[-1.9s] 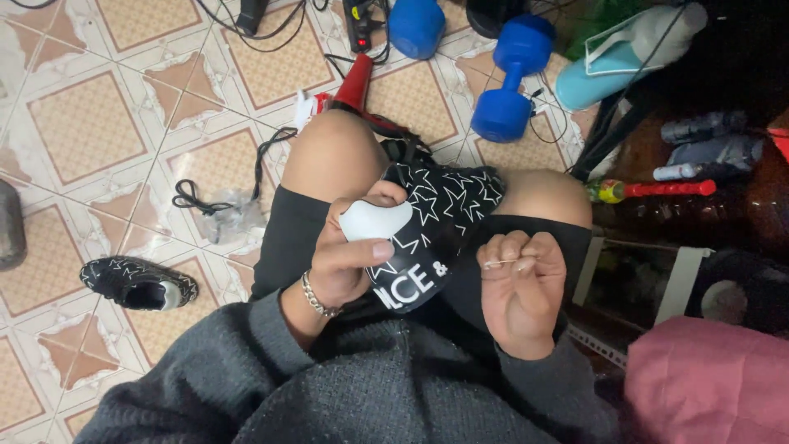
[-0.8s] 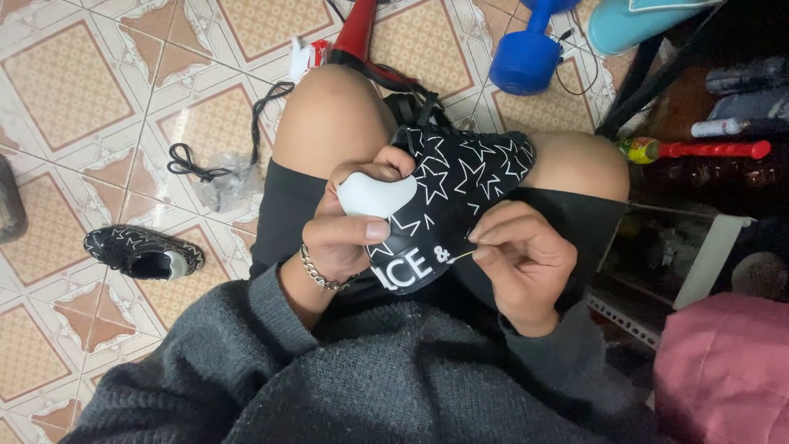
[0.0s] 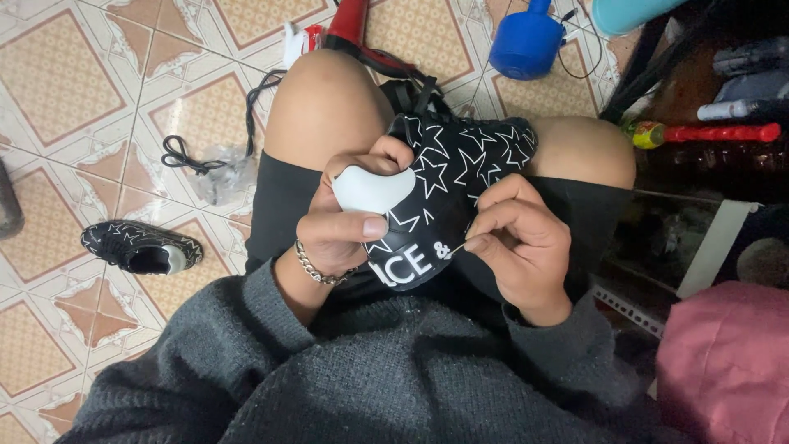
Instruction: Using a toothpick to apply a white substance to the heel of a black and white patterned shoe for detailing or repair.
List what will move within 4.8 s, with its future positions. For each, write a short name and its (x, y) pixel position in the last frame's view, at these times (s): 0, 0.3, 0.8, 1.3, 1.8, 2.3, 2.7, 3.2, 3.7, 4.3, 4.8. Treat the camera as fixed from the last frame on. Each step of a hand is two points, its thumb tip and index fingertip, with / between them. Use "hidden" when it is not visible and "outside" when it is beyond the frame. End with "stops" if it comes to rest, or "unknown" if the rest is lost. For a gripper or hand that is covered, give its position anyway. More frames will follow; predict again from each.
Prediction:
toothpick with white tip: (464, 247) (464, 245) (464, 246) (462, 242) (462, 244) (465, 249) (468, 255) (464, 264) (464, 263) (461, 265) (461, 271)
left hand: (380, 234)/(367, 226) (379, 236)/(363, 223) (379, 237)/(363, 224) (381, 236)/(361, 224) (382, 236)/(362, 223) (385, 237)/(361, 225) (386, 235)/(368, 224) (387, 236)/(367, 225) (388, 236)/(368, 225) (388, 238)/(370, 225) (386, 235)/(374, 207)
right hand: (464, 232)/(469, 239) (463, 230)/(469, 238) (465, 230)/(472, 238) (463, 227)/(470, 235) (461, 230)/(470, 237) (465, 235)/(476, 243) (472, 240)/(480, 250) (471, 262)/(478, 269) (472, 256)/(477, 266) (467, 257)/(472, 267) (461, 265)/(475, 280)

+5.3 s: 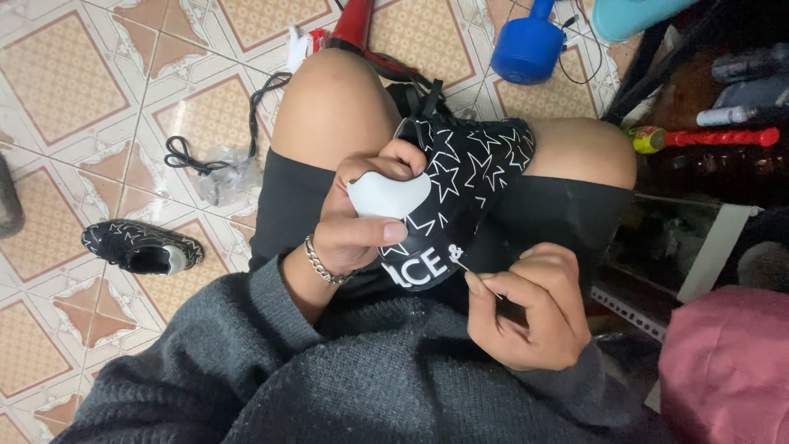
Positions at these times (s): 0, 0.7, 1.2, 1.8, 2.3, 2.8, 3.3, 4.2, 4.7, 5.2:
black sneaker with white stars: (441, 195) (445, 193) (445, 192) (423, 208) (427, 224) (424, 218) (424, 215) (425, 218) stops
toothpick with white tip: (471, 273) (478, 256) (483, 242) (522, 247) (481, 247) (462, 266) (450, 273) (434, 290) (433, 295) (430, 297)
left hand: (398, 236)/(388, 211) (400, 235)/(381, 221) (396, 236)/(376, 223) (364, 258)/(341, 247) (359, 295)/(339, 268) (377, 267)/(336, 265) (371, 264)/(329, 261) (372, 264)/(331, 259) (373, 266)/(333, 262) (371, 269)/(330, 256)
right hand: (472, 266)/(487, 281) (487, 245)/(492, 257) (493, 231)/(497, 241) (543, 236)/(524, 247) (491, 256)/(484, 237) (471, 267)/(463, 264) (454, 270)/(450, 267) (438, 287)/(427, 284) (435, 288)/(433, 288) (432, 297)/(435, 295)

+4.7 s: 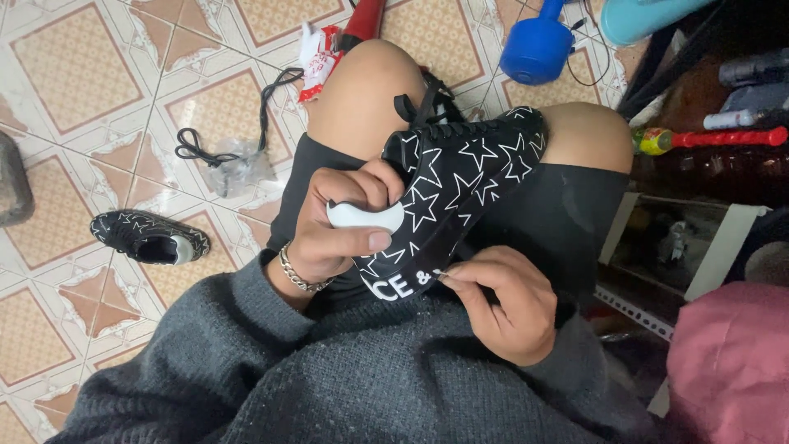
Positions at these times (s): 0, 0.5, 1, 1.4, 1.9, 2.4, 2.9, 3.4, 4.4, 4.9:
black sneaker with white stars: (436, 197) (436, 199) (436, 199) (436, 199) (437, 198) (438, 199) (436, 201) (436, 201) (466, 316) (466, 316)
toothpick with white tip: (446, 275) (443, 277) (442, 281) (443, 278) (442, 280) (470, 275) (442, 284) (465, 276) (531, 265) (503, 292)
left hand: (388, 243)/(347, 240) (388, 244)/(346, 233) (388, 243)/(347, 232) (387, 242)/(348, 232) (388, 242)/(348, 232) (385, 241)/(350, 234) (385, 241)/(352, 234) (384, 242)/(351, 237) (459, 263)/(453, 235) (490, 296)/(503, 287)
right hand: (448, 268)/(446, 268) (445, 277)/(449, 275) (444, 281)/(450, 281) (444, 277)/(450, 276) (440, 280)/(447, 280) (470, 275)/(467, 275) (449, 281)/(450, 284) (465, 284)/(464, 276) (545, 257)/(540, 273) (506, 280)/(516, 293)

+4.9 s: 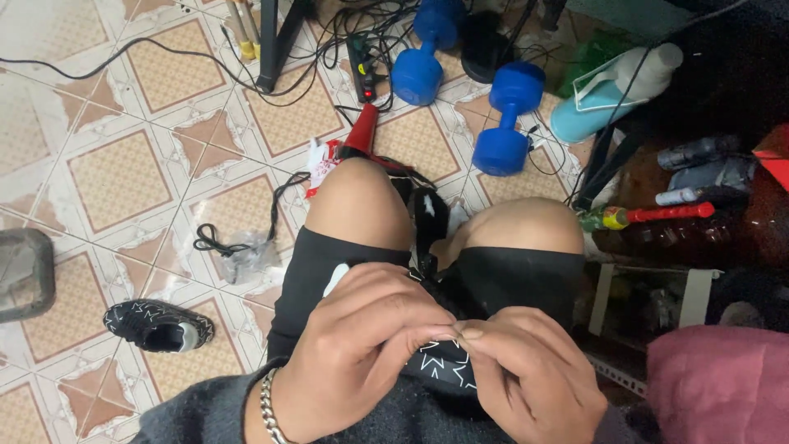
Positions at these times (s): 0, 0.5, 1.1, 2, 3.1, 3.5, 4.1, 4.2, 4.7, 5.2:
toothpick with white tip: (456, 329) (449, 335) (456, 343) (446, 327) (455, 330) (462, 326) (452, 333) (449, 329) (445, 306) (439, 300)
left hand: (441, 327)/(451, 323) (438, 316)/(443, 338) (443, 338)/(454, 335) (423, 318)/(435, 321) (442, 322)/(445, 324) (456, 347)/(450, 269) (444, 325)/(447, 331) (439, 317)/(443, 331) (435, 300)/(439, 291) (436, 293)/(429, 298)
right hand: (463, 324)/(469, 333) (458, 331)/(462, 339) (468, 338)/(463, 353) (455, 326)/(455, 324) (460, 334)/(455, 337) (469, 331)/(462, 331) (458, 336)/(460, 330) (454, 332)/(455, 333) (461, 305)/(452, 319) (453, 303)/(440, 313)

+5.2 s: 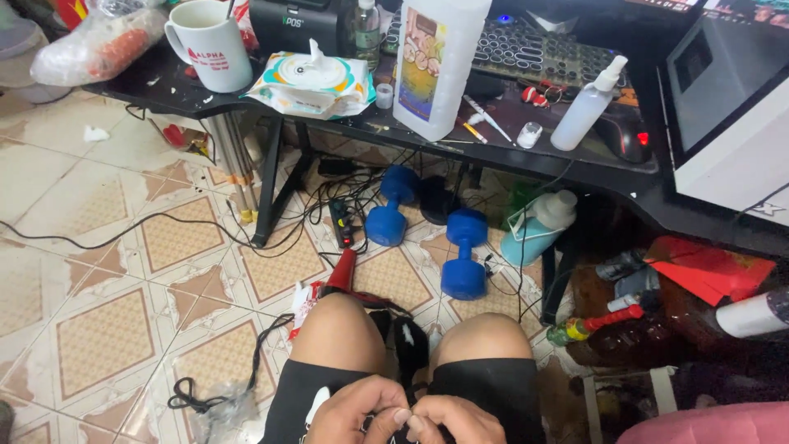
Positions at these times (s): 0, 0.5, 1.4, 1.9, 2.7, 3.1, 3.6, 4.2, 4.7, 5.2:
toothpick with white tip: (409, 413) (419, 413) (418, 420) (420, 429) (413, 407) (348, 331) (369, 333) stops
large translucent plastic bottle with label: (438, 62) (438, 62) (438, 62) (438, 62) (438, 62) (438, 62) (438, 60) (478, 123) (470, 122) (469, 119)
left hand: (406, 407)/(402, 414) (410, 419)/(414, 401) (410, 414)/(413, 424) (411, 419)/(415, 426) (411, 405)/(413, 401) (338, 327)/(335, 326) (362, 327)/(362, 329) (367, 334)/(367, 331) stops
right hand: (420, 413)/(411, 426) (426, 420)/(425, 420) (427, 427)/(417, 431) (427, 434)/(420, 441) (412, 407)/(416, 411) (448, 270)/(446, 247) (411, 80)/(465, 35) (454, 138)/(481, 99) (440, 139)/(467, 102) (443, 136)/(472, 110)

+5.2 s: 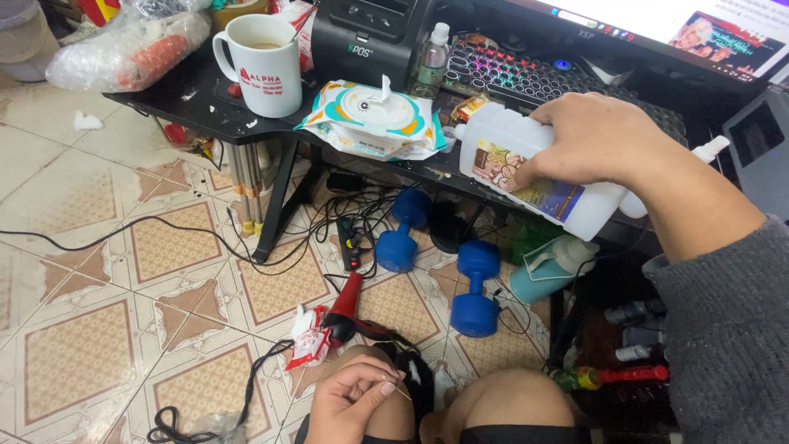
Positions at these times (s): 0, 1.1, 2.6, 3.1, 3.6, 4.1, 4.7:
large translucent plastic bottle with label: (540, 170) (514, 49) (608, 55) (603, 89) stops
right hand: (510, 185)/(539, 160) (496, 46)/(535, 40) (588, 50)/(626, 20) (571, 99)/(627, 74) (462, 153)/(513, 91) (457, 150)/(488, 96) (443, 149)/(468, 104)

